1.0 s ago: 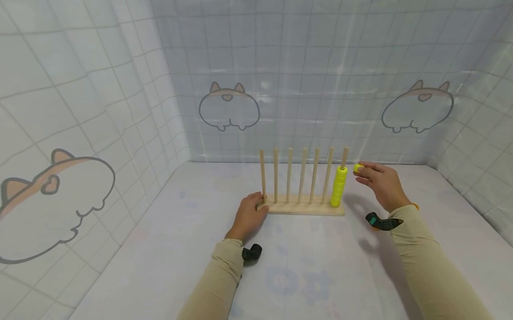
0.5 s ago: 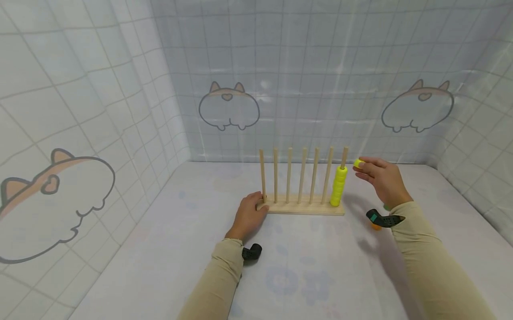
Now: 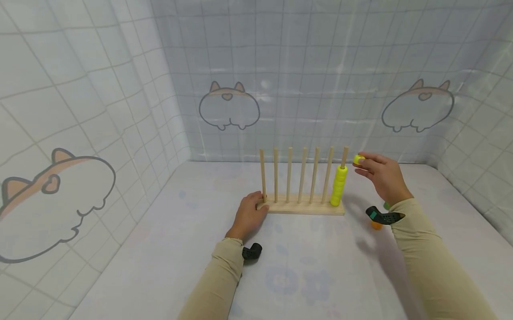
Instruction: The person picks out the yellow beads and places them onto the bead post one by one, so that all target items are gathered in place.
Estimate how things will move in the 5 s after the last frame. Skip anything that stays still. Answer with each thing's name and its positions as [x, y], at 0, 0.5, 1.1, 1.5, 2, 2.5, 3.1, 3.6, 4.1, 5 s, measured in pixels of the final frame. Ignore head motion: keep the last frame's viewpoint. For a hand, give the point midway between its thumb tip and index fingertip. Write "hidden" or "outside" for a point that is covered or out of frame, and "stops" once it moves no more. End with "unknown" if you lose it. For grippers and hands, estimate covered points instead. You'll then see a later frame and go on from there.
yellow bead: [358, 160] [356, 155] [356, 145] [351, 141] [350, 142] [348, 142] stops
right hand: [354, 156] [351, 150] [351, 142] [348, 139] [346, 139] [345, 139] [343, 139] [343, 140] stops

